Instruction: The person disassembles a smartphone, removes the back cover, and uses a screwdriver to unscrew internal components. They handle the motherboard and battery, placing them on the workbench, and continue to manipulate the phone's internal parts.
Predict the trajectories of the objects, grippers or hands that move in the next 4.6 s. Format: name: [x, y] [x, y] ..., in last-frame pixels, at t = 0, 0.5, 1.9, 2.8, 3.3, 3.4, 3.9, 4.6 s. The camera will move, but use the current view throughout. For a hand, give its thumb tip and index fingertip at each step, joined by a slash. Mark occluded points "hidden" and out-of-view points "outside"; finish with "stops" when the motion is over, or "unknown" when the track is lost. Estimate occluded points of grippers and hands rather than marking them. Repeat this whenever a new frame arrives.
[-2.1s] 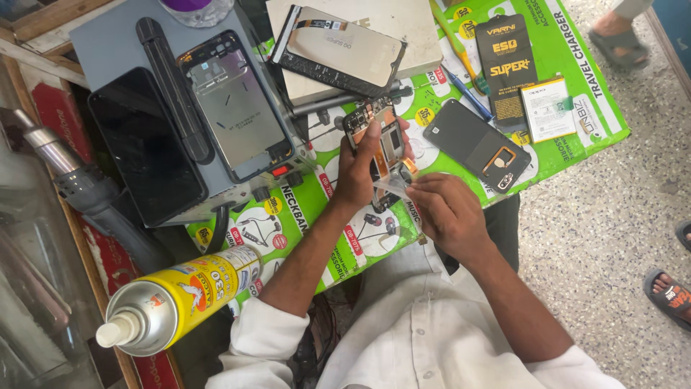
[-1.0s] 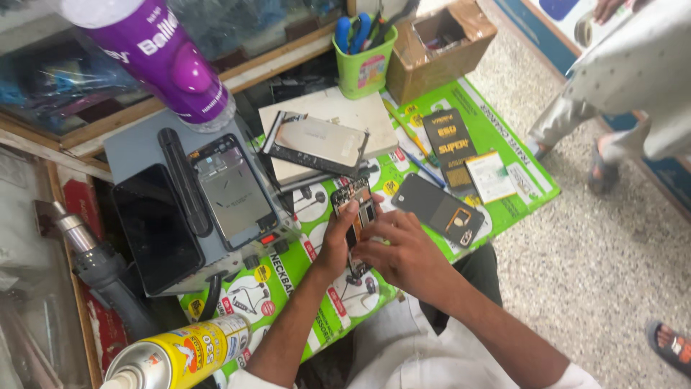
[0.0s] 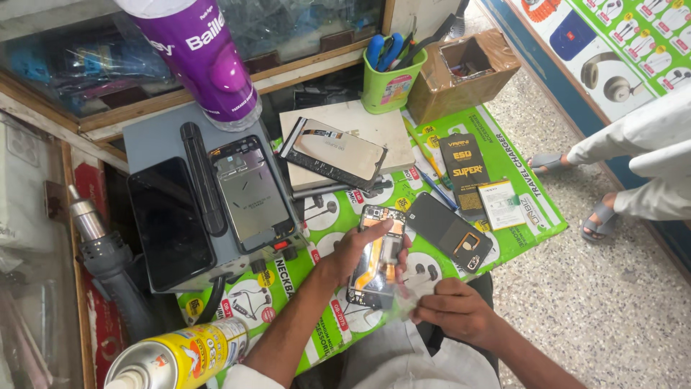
clear plastic film: [406, 304] [535, 231] [488, 117] hidden hidden hidden hidden hidden
left hand: [388, 220]/[404, 241] [388, 219]/[403, 241] [403, 225]/[412, 247] stops
right hand: [424, 319]/[419, 310] [566, 220]/[562, 223] [498, 105]/[499, 106] [500, 111]/[501, 110] [524, 103]/[518, 100] [497, 118]/[492, 112] [488, 133]/[477, 118] [574, 118]/[550, 112]

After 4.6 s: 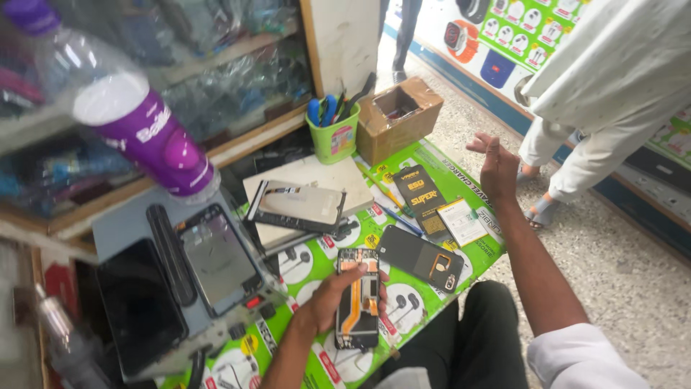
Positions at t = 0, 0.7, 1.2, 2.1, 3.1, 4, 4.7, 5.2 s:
smartphone chassis: [357, 298] [356, 303] [352, 299] [327, 268] [320, 265] [325, 274] stops
black phone display panel: hidden hidden hidden hidden [320, 262] [326, 273] stops
left hand: [364, 264]/[383, 278] [363, 264]/[381, 277] [358, 266]/[376, 272] [287, 237]/[331, 217] [309, 244]/[311, 229] [293, 245]/[339, 228] [319, 257]/[340, 232] [324, 265]/[347, 242]
right hand: [494, 136]/[476, 134] [511, 137]/[477, 143] [524, 144]/[486, 147] [355, 254]/[355, 241] [354, 277]/[351, 259] [363, 235]/[377, 224] [362, 245]/[395, 215] [363, 246]/[391, 210]

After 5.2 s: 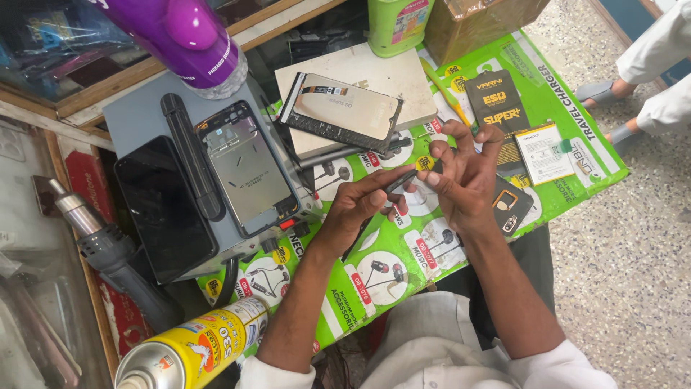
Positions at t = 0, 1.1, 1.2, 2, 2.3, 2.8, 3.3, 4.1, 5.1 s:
smartphone chassis: [375, 212] [376, 209] [375, 209] [376, 213] [377, 212] [369, 210] [376, 213] [380, 214] [358, 197]
black phone display panel: [380, 210] [382, 208] [382, 208] [383, 212] [383, 211] [379, 210] [383, 213] [389, 216] [483, 243]
left hand: [381, 197]/[408, 172] [382, 178]/[402, 157] [384, 179]/[402, 157] [390, 194]/[407, 169] [389, 195]/[403, 171] [375, 176]/[396, 163] [388, 191]/[400, 163] [389, 199]/[399, 168] [324, 151]/[360, 139]
right hand: [427, 178]/[476, 138] [424, 170]/[473, 133] [425, 171]/[474, 131] [426, 177]/[465, 130] [421, 179]/[429, 150] [419, 173]/[455, 145] [422, 175]/[467, 141] [424, 179]/[428, 159] [532, 189]/[524, 201]

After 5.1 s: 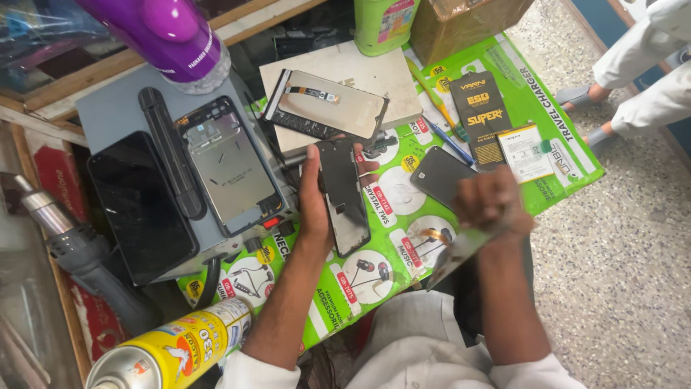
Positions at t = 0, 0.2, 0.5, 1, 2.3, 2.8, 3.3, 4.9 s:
smartphone chassis: [343, 197] [350, 194] [356, 200] [349, 193] [360, 192] [368, 219] stops
black phone display panel: [466, 243] [605, 164] [592, 71] [494, 91] stops
left hand: [309, 150]/[345, 139] [304, 149]/[351, 135] [342, 171]/[356, 138] [327, 166]/[343, 131] [309, 160]/[374, 155] [378, 199]/[393, 179] [386, 206]/[398, 166] [376, 183]/[381, 164]
right hand: [513, 190]/[505, 202] [655, 147]/[636, 153] [651, 30]/[642, 25] [506, 85]/[524, 62] [404, 242]/[400, 209] [431, 207]/[431, 201] [429, 134]/[440, 128] unknown

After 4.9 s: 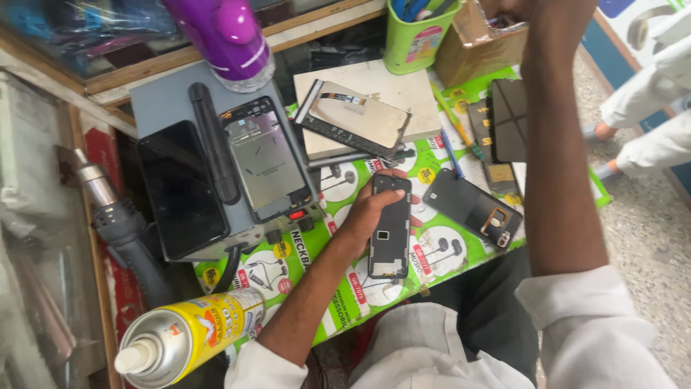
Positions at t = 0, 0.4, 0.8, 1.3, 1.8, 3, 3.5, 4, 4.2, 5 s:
orange and black metal pry tool: hidden [526, 99] [460, 195] [459, 198] [458, 197] [453, 197] [469, 194] [457, 199] stops
left hand: [398, 194]/[403, 177] [389, 195]/[398, 169] [406, 207]/[426, 186] [410, 198]/[427, 186] [411, 197]/[428, 185] [411, 195]/[424, 187] [411, 194]/[423, 187] [414, 204]/[424, 187] [417, 207]/[426, 188] [419, 209]/[426, 191]

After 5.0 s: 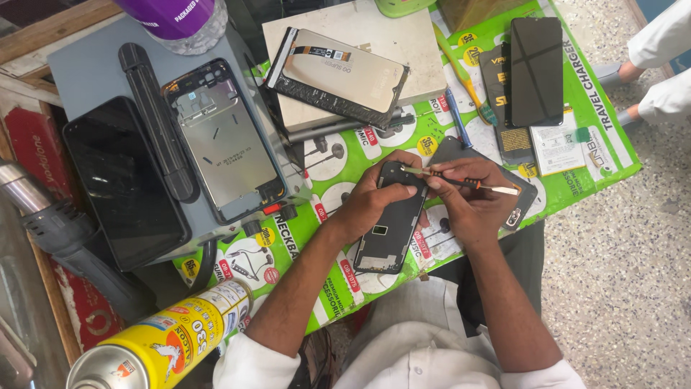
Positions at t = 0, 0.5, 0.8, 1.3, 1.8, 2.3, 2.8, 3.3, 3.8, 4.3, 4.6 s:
smartphone chassis: [390, 217] [392, 218] [392, 220] [390, 221] [393, 220] [392, 219] [390, 222] [391, 220] [387, 229] stops
orange and black metal pry tool: [460, 180] [459, 179] [455, 180] [448, 176] [451, 180] [459, 188] [451, 183] [454, 183] [454, 175] [437, 187] [431, 193]
left hand: [412, 193]/[421, 170] [415, 195]/[422, 170] [415, 200]/[426, 172] [416, 202]/[424, 171] [415, 199]/[425, 171] [415, 198]/[423, 175] [415, 201]/[425, 171] [413, 199]/[425, 171] [378, 143]/[432, 171] [372, 140]/[429, 178] [367, 138]/[426, 176]
right hand: [435, 179]/[452, 175] [433, 176]/[451, 170] [429, 179]/[447, 175] [423, 180]/[439, 175] [425, 180]/[442, 175] [432, 184]/[449, 180] [420, 181]/[437, 178] [424, 182]/[441, 178] [430, 176]/[443, 170] [412, 194]/[423, 184] [405, 200]/[417, 191]

